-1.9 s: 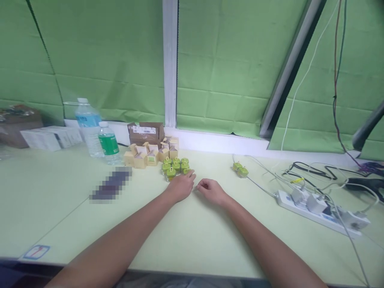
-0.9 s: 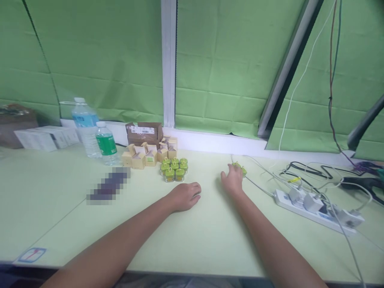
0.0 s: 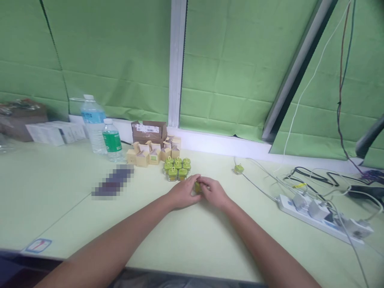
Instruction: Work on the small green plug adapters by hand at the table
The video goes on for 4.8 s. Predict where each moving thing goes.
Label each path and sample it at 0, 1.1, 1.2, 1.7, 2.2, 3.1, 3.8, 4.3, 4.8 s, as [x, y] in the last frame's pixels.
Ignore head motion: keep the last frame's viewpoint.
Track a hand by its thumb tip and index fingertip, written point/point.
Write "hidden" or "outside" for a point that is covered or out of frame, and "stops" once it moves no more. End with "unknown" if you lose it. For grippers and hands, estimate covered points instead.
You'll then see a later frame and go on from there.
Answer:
small green plug adapter: [197, 187] [208, 180] [207, 180] [203, 188] [199, 190] [200, 190] hidden hidden hidden
left hand: [201, 196]/[201, 176] [198, 189]/[200, 176] [200, 191]/[203, 177] [200, 194]/[209, 188] [202, 191]/[204, 187] [198, 196]/[209, 188] stops
right hand: [203, 184]/[194, 180] [208, 181]/[206, 176] [209, 181]/[207, 172] [201, 192]/[202, 169] [201, 191]/[196, 185] [200, 190]/[198, 185] [202, 189]/[199, 185] stops

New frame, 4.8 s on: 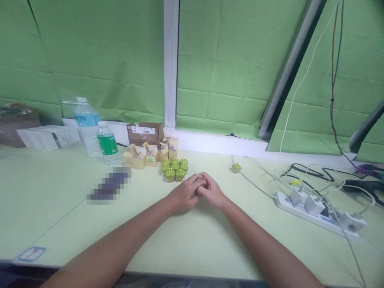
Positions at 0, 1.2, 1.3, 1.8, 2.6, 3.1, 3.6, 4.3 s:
left hand: [198, 194]/[209, 188] [198, 189]/[200, 177] [198, 188]/[199, 177] [200, 196]/[203, 184] [200, 190]/[203, 179] [193, 183]/[198, 183] [193, 184]/[198, 185] [201, 193]/[204, 179]
right hand: [199, 189]/[196, 182] [204, 181]/[200, 181] [202, 180]/[202, 179] [204, 186]/[202, 180] [198, 184]/[197, 186] [198, 183]/[200, 185] [198, 184]/[198, 186] [202, 186]/[203, 187]

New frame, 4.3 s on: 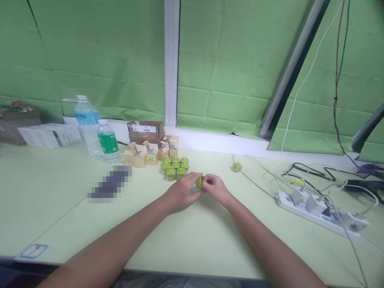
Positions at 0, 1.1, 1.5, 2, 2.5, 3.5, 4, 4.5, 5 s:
small green plug adapter: [199, 182] [194, 195] [195, 194] [196, 192] [198, 192] [196, 192] [194, 194] [193, 184] [196, 186]
left hand: [202, 192]/[205, 178] [195, 204]/[195, 196] [199, 202]/[202, 182] [201, 196]/[205, 179] [202, 197]/[210, 185] [195, 197]/[200, 184] [194, 200]/[198, 190] [193, 190]/[198, 179] [194, 189]/[203, 179]
right hand: [202, 185]/[204, 186] [206, 191]/[207, 197] [207, 184]/[208, 191] [205, 185]/[204, 190] [208, 188]/[207, 193] [207, 191]/[205, 192] [208, 183]/[206, 186] [202, 183]/[200, 184] [199, 185]/[196, 186]

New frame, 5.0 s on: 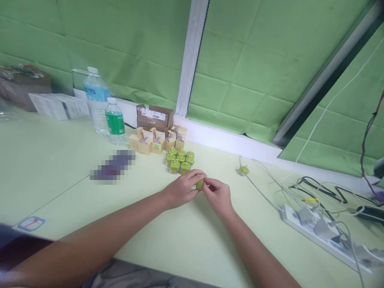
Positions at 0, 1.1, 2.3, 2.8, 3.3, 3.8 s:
right hand: [204, 184]/[199, 184] [204, 184]/[200, 185] [204, 186]/[201, 193] [203, 185]/[197, 190] [201, 185]/[197, 187] [203, 180]/[207, 180]

